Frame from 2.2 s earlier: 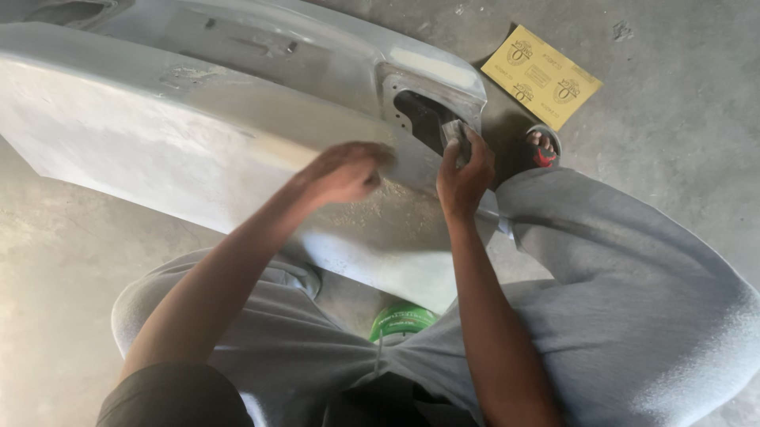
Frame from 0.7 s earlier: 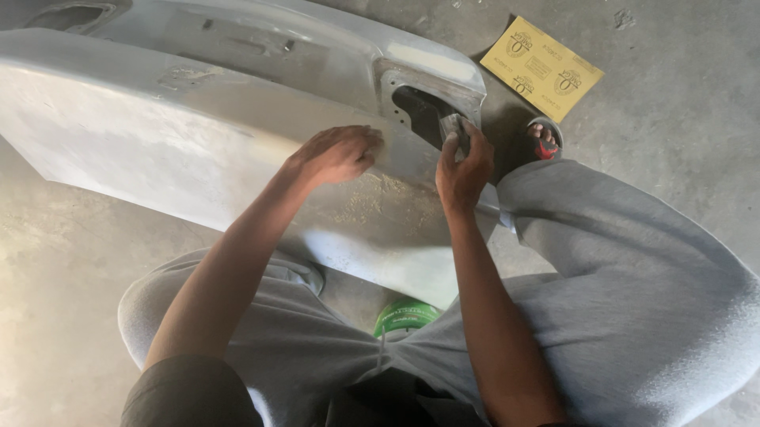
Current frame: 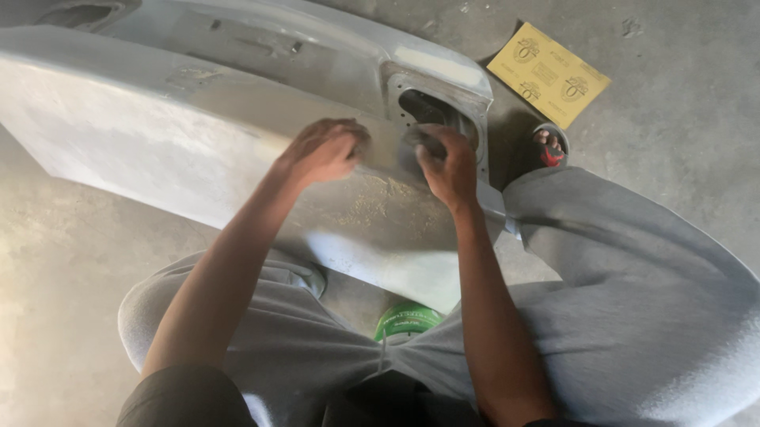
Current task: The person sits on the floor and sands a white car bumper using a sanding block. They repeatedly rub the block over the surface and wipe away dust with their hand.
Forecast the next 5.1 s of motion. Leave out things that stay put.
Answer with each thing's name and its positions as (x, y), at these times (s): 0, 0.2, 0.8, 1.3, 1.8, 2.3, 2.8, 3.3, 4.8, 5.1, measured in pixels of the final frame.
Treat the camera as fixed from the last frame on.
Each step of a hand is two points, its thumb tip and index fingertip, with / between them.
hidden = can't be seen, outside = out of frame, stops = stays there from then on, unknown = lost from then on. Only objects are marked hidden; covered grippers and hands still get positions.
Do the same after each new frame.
small gray sanding block: (419, 144) (381, 145) (392, 140) (390, 144) (384, 142) (366, 135) (367, 145) (372, 137) (377, 141) (381, 129)
white car body panel: (261, 135) (256, 136) (243, 141) (242, 142) (241, 142) (243, 142) (244, 143) (244, 144) (253, 143) (253, 140)
left hand: (354, 147)/(356, 147) (319, 122)/(319, 110) (297, 107)/(298, 95) (300, 107)/(300, 95) (301, 105)/(301, 94) (302, 105)/(302, 93) (303, 104)/(304, 95) (306, 103)/(306, 95) (308, 110)/(308, 100) (307, 109)/(308, 100)
right hand: (416, 149)/(417, 131) (383, 152)/(379, 138) (387, 153)/(388, 135) (389, 160)/(382, 141) (385, 163)/(382, 141) (364, 154)/(361, 131) (401, 151)/(369, 135) (379, 142)/(380, 131) (392, 149)/(383, 134) (390, 151)/(383, 134)

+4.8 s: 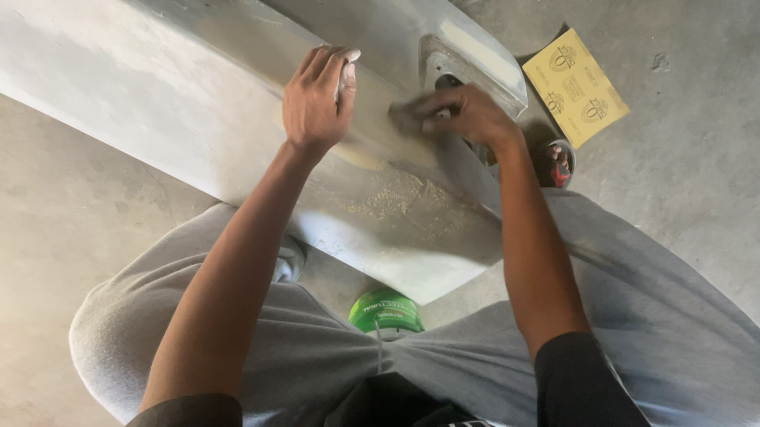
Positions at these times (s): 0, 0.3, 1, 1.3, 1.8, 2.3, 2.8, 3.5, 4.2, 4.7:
small gray sanding block: (408, 117) (417, 105) (424, 108) (420, 116) (424, 112) (417, 122) (418, 123) (418, 121) (428, 118) (429, 115)
white car body panel: (264, 89) (266, 85) (259, 89) (258, 90) (253, 93) (250, 98) (250, 102) (249, 102) (240, 93) (240, 93)
left hand: (349, 66)/(350, 53) (349, 66)/(351, 54) (353, 62)/(353, 52) (355, 63)/(355, 53) (358, 61)/(357, 52) (360, 61)/(358, 54) (358, 65)/(356, 55) (378, 90)/(383, 87) (403, 121)/(421, 115) (410, 118)/(424, 119)
right hand: (424, 130)/(416, 111) (422, 133)/(417, 111) (418, 124)/(430, 111) (417, 131)/(431, 116) (416, 120)/(440, 111) (425, 147)/(418, 112) (438, 138)/(417, 114) (426, 140)/(434, 123) (432, 142)/(440, 124) (427, 139)/(431, 122)

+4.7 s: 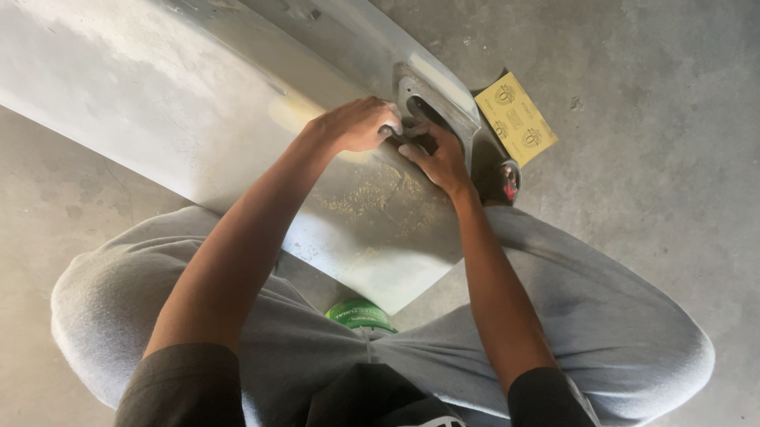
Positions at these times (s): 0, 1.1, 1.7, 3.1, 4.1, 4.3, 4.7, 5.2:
small gray sanding block: (403, 130) (396, 124) (387, 133) (404, 127) (406, 123) (390, 141) (396, 125) (397, 118)
left hand: (386, 131)/(398, 134) (234, 168)/(271, 142) (268, 222)/(301, 192) (284, 232)/(311, 211) (284, 232)/(312, 211) (286, 232)/(307, 215) (290, 235)/(314, 213) (292, 235)/(312, 214)
right hand: (400, 151)/(404, 136) (392, 142)/(405, 138) (391, 142)/(401, 140) (398, 144)/(406, 138) (401, 144)/(409, 137) (394, 151)/(399, 144) (393, 143)/(402, 137) (390, 138)/(398, 132)

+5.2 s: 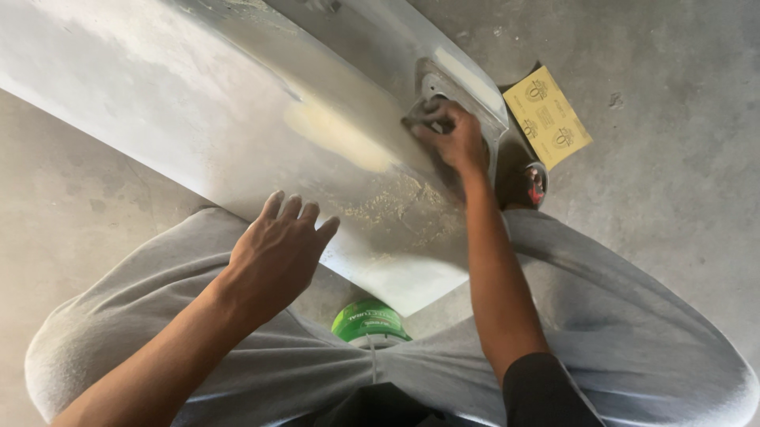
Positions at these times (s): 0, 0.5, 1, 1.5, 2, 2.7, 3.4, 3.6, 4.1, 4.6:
small gray sanding block: (420, 116) (414, 116) (391, 98) (373, 88) (368, 91) (351, 104) (406, 115) (416, 115) (413, 134) (415, 146)
left hand: (308, 243)/(329, 220) (310, 243)/(327, 222) (312, 243)/(329, 219) (310, 248)/(327, 223) (307, 250)/(325, 225) (306, 247)/(327, 221) (318, 254)/(337, 230) (317, 254)/(332, 229) (322, 254)/(337, 229) (326, 252)/(339, 228)
right hand: (412, 137)/(420, 131) (408, 139)/(413, 127) (379, 116)/(386, 108) (362, 104)/(371, 98) (361, 106)/(372, 100) (364, 115)/(374, 108) (395, 129)/(404, 126) (406, 130)/(414, 124) (408, 149)/(418, 141) (419, 158)/(425, 149)

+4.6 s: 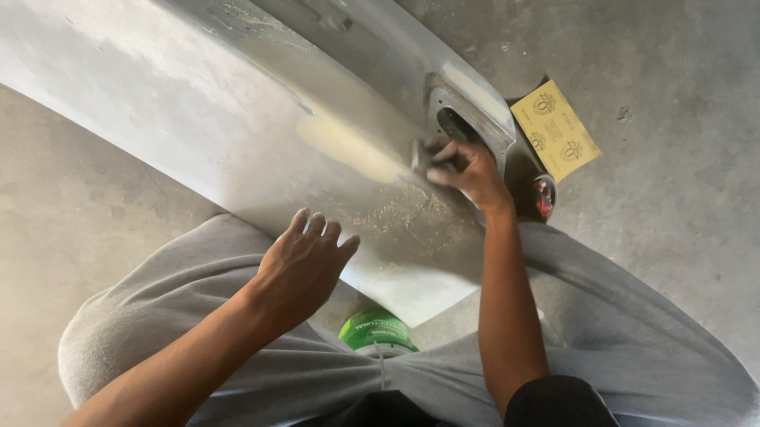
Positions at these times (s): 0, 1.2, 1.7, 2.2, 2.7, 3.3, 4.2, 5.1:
small gray sanding block: (424, 158) (427, 140) (449, 129) (652, 93) (690, 158) (623, 139) (444, 138) (426, 145)
white car body panel: (268, 103) (270, 105) (271, 105) (286, 103) stops
left hand: (335, 261)/(348, 238) (333, 259)/(350, 234) (329, 245)/(342, 226) (411, 168)/(406, 154) (426, 148)/(412, 152) (421, 137)/(401, 143) (356, 146)/(359, 130) (360, 144)/(357, 137)
right hand: (427, 170)/(433, 161) (424, 158)/(431, 152) (441, 137)/(450, 132) (638, 121)/(664, 97) (679, 176)/(711, 161) (595, 158)/(620, 146) (420, 148)/(423, 137) (417, 152)/(421, 138)

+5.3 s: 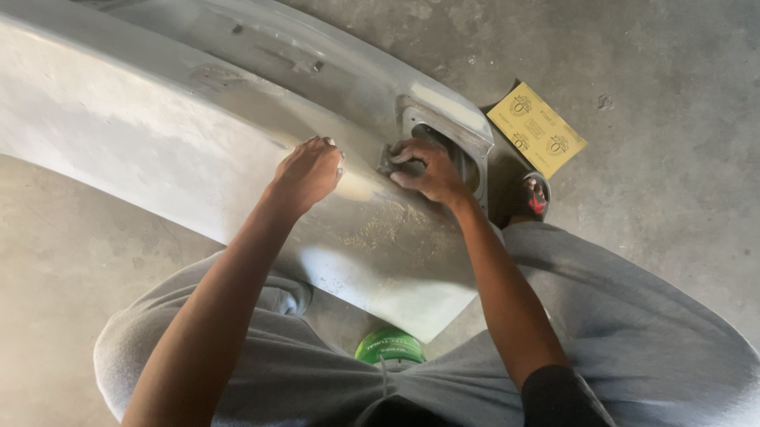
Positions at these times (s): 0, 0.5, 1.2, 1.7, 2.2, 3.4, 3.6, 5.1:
small gray sanding block: (393, 160) (393, 163) (387, 163) (388, 157) (388, 159) (401, 147) (392, 156) (398, 168)
left hand: (336, 168)/(333, 165) (334, 168)/(332, 167) (333, 169)/(327, 169) (331, 181)/(329, 162) stops
right hand: (388, 169)/(391, 156) (391, 176)/(393, 162) (392, 183)/(387, 161) (387, 178)/(382, 160) (392, 184)/(387, 164) (394, 176)/(393, 160) (391, 175)/(390, 157) (396, 185)/(391, 168)

